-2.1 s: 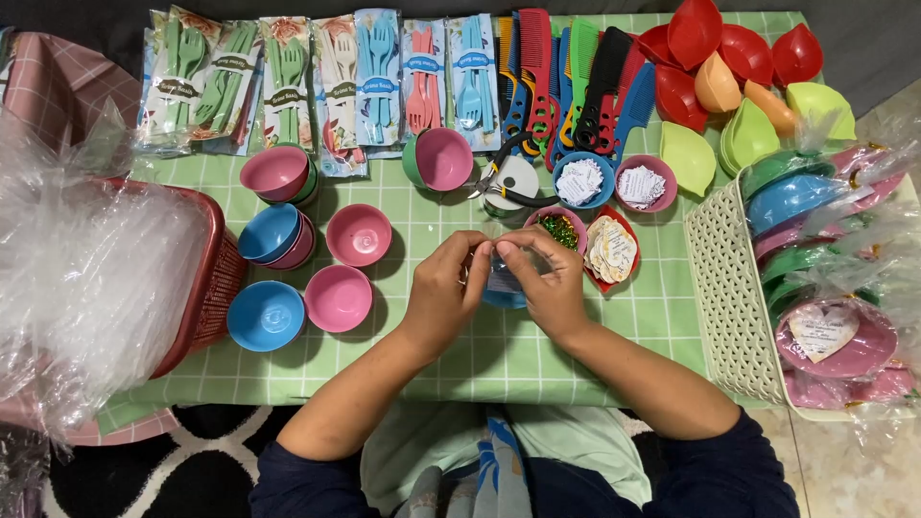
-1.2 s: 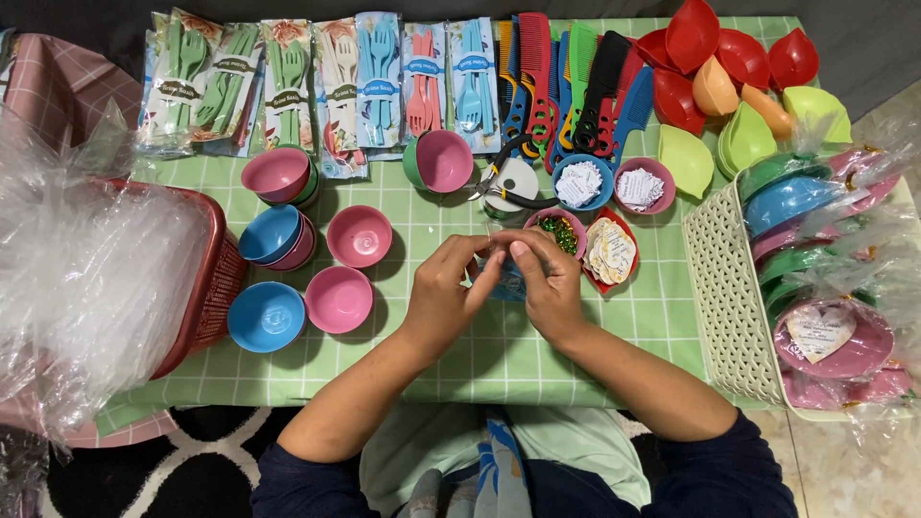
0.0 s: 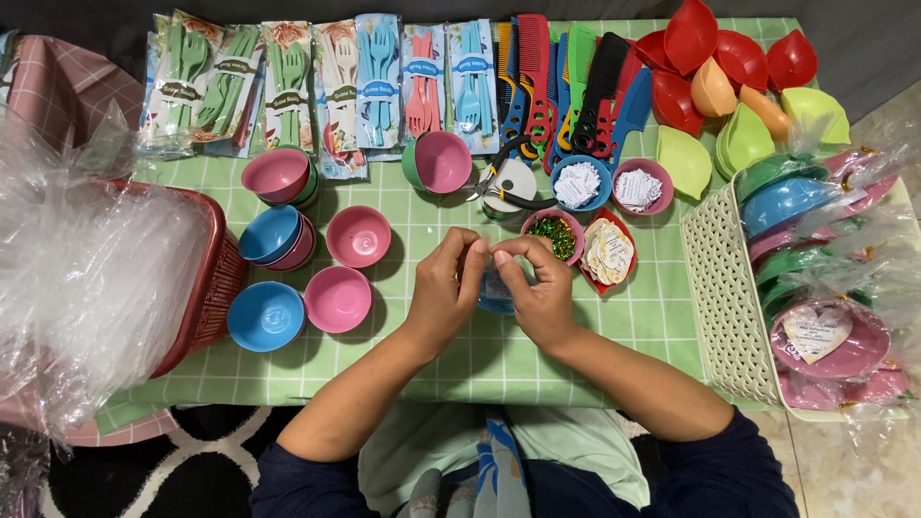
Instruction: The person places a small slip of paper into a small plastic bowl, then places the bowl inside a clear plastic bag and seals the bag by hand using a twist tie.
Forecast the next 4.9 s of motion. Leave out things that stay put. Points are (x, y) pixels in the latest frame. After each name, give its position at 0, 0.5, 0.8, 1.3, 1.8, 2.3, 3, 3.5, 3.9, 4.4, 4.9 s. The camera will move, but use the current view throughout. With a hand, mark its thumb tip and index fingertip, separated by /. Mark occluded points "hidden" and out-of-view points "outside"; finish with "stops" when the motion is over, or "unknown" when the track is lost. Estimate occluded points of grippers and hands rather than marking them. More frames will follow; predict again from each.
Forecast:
left hand: (479, 244)/(483, 255) (496, 262)/(489, 255) (495, 260)/(491, 260) (485, 252)/(485, 260) (479, 248)/(483, 257) (489, 257)/(492, 254) (507, 264)/(497, 266) (481, 248)/(480, 255) stops

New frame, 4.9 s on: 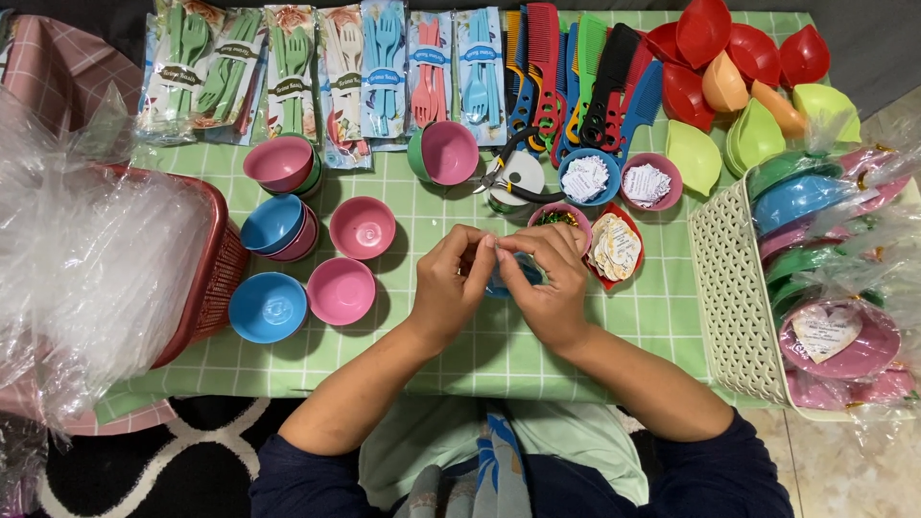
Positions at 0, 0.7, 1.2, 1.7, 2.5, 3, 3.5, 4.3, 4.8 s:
left hand: (488, 238)/(492, 250) (490, 242)/(494, 253) (510, 261)/(502, 258) (509, 252)/(509, 260) (519, 266)/(533, 268) (520, 272)/(526, 278) (489, 227)/(495, 243) stops
right hand: (498, 247)/(500, 242) (504, 243)/(502, 230) (502, 233)/(503, 224) (518, 235)/(505, 244) (545, 224)/(530, 236) (541, 225)/(528, 237) (575, 226)/(577, 220) (534, 223)/(548, 220) (558, 227)/(560, 224)

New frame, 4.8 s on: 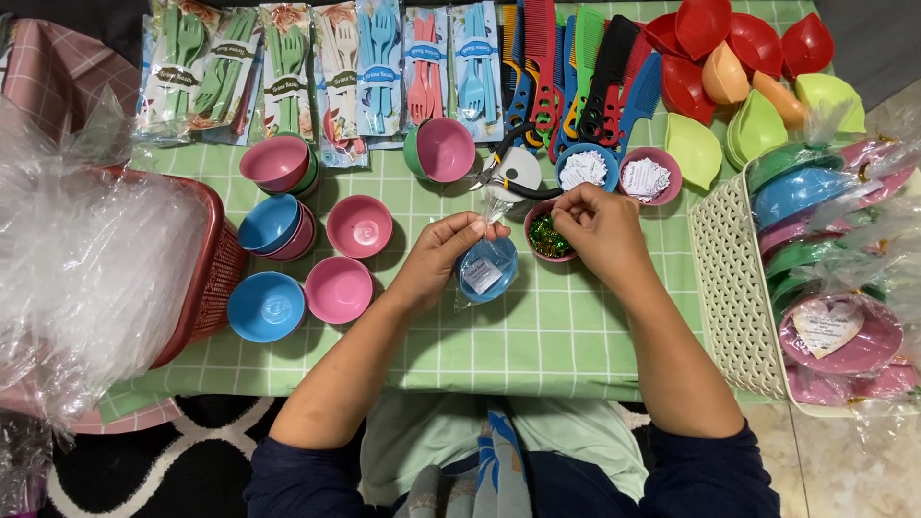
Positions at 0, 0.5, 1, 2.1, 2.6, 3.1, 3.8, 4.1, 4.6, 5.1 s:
small blue bowl with paper slip: (486, 269) (485, 269) (501, 299) (498, 258) (492, 251) (494, 267) (499, 275) (498, 273) (501, 263) (504, 262)
clear plastic bag around blue bowl: (486, 259) (487, 259) (500, 290) (498, 250) (494, 244) (494, 259) (498, 265) (497, 263) (499, 254) (503, 254)
green metallic twist tie: hidden (553, 222) (493, 260) (497, 233) (501, 231) (499, 234) (503, 233) (500, 232) (501, 225) (501, 222)
left hand: (485, 225)/(495, 239) (492, 233)/(503, 241) (496, 248)/(500, 262) (487, 228)/(496, 233) (488, 228)/(497, 223) (490, 232)/(500, 234) (490, 231)/(496, 223) (491, 227)/(494, 220) (495, 219)/(493, 205) (496, 209)/(495, 201)
right hand: (556, 222)/(559, 219) (562, 223)/(558, 212) (497, 263)/(492, 272) (508, 236)/(509, 236) (512, 238)/(513, 240) (507, 238)/(507, 238) (511, 237)/(514, 232) (505, 235)/(510, 235) (506, 230)/(510, 234) (508, 227)/(514, 231)

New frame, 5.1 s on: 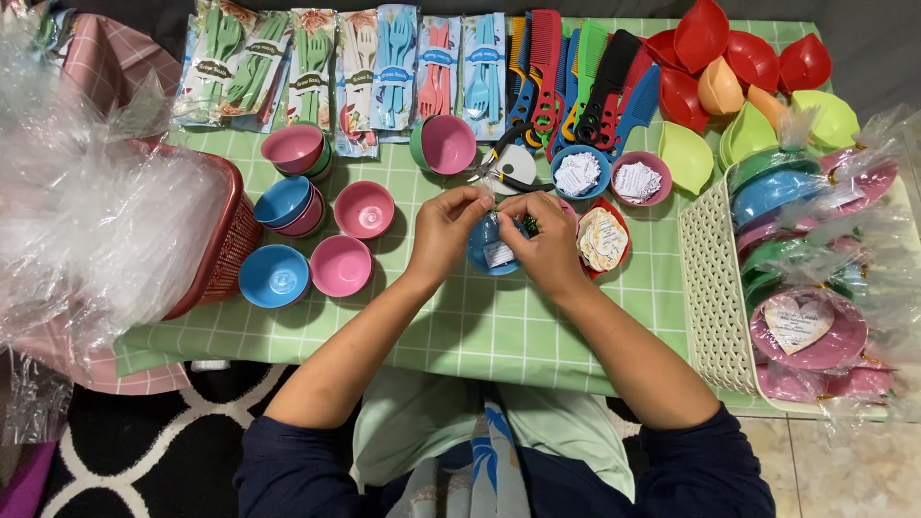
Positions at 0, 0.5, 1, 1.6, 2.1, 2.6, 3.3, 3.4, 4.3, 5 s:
green metallic twist tie: (494, 210) (503, 215) (504, 220) (501, 223) (499, 217) (501, 216) (504, 223) (507, 224) hidden hidden
left hand: (490, 200)/(491, 192) (492, 207)/(499, 205) (497, 216)/(503, 207) (496, 215)/(499, 197) (493, 217)/(496, 211) (500, 221)/(506, 205) (497, 223)/(502, 218) (502, 226)/(507, 221) (513, 235)/(504, 228) (482, 215)/(480, 216)
right hand: (498, 213)/(503, 217) (506, 213)/(504, 212) (503, 223)/(498, 227) (497, 231)/(505, 232) (505, 222)/(511, 222) (505, 220)/(511, 221) (524, 203)/(527, 189) (515, 210)/(519, 177) (523, 198)/(516, 196) (495, 223)/(491, 218)

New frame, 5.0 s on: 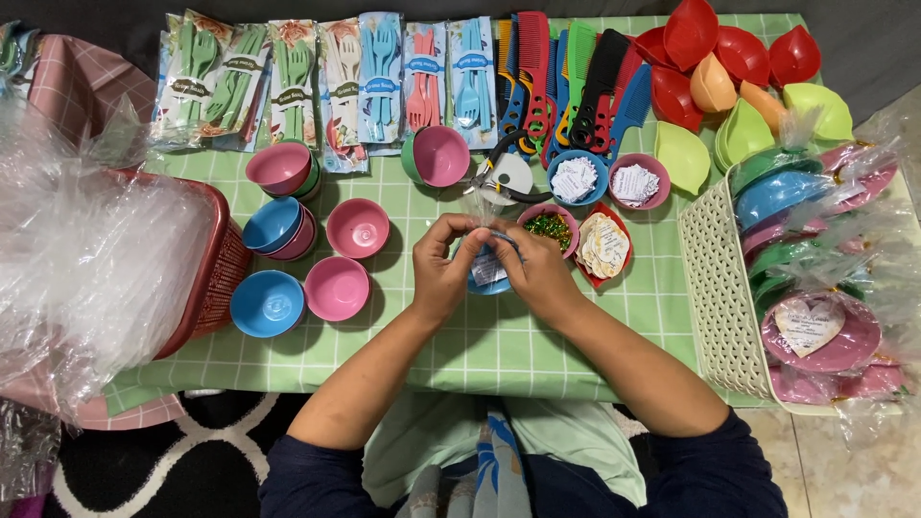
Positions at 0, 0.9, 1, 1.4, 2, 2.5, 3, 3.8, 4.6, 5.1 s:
small blue bowl with paper slip: (489, 269) (489, 271) (489, 272) (490, 269) (486, 269) (541, 291) (849, 373) (830, 357) (823, 386) (823, 386)
clear plastic bag around blue bowl: (488, 259) (488, 261) (488, 261) (490, 259) (485, 260) (545, 281) (846, 358) (835, 344) (828, 385) (828, 385)
left hand: (480, 230)/(478, 230) (483, 232)/(478, 234) (483, 233)/(478, 235) (482, 233)/(479, 235) (437, 249)/(479, 243) (470, 308)/(507, 226) (477, 290)/(503, 225) (474, 278)/(488, 219) (339, 328)/(325, 314) (121, 364)/(94, 373)
right hand: (494, 237)/(489, 231) (494, 239)/(487, 232) (494, 238)/(487, 233) (493, 239)/(479, 226) (492, 239)/(480, 229) (507, 296)/(527, 259) (803, 332)/(867, 349) (777, 326)/(879, 332) (679, 390)/(702, 390) (591, 327)/(596, 326)

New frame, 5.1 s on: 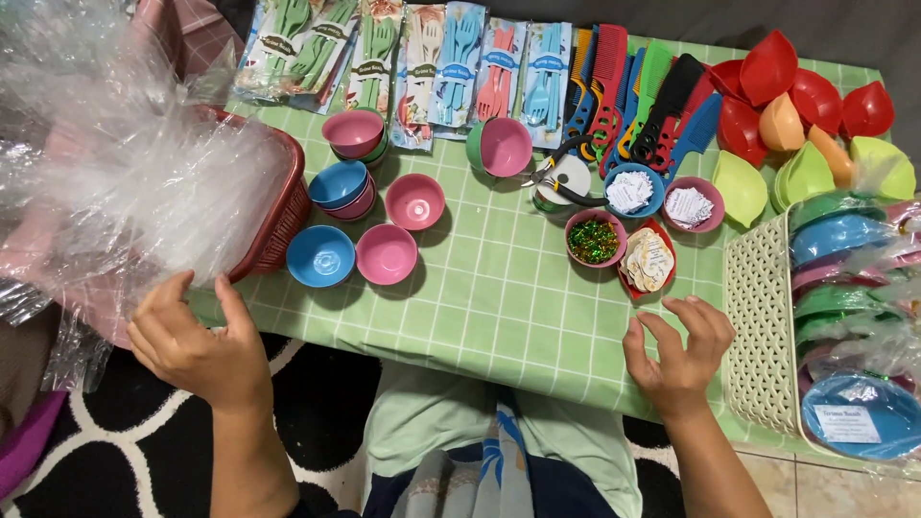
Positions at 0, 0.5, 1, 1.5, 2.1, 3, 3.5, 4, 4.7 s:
small pink bowl: (505, 147) (505, 147) (498, 141) (507, 142) (475, 146) (556, 219) (552, 253) (551, 247) (526, 252)
empty clear plastic bag: hidden hidden hidden (191, 263) (437, 321) (540, 326) (468, 325) (460, 333) (455, 324)
left hand: (208, 272)/(185, 275) (195, 276)/(192, 282) (239, 278)/(216, 275) (207, 285)/(194, 293) (400, 294)/(407, 290) (516, 283)/(530, 276) (522, 254)/(527, 248) (509, 287)/(513, 268) (480, 277)/(486, 275)
right hand: (638, 318)/(642, 317) (520, 249)/(535, 245) (503, 136)/(505, 131) (536, 122)/(531, 115) (496, 123)/(496, 121) (590, 210)/(592, 208) (579, 227)/(577, 227) (578, 226)/(579, 228) (556, 240)/(558, 241)

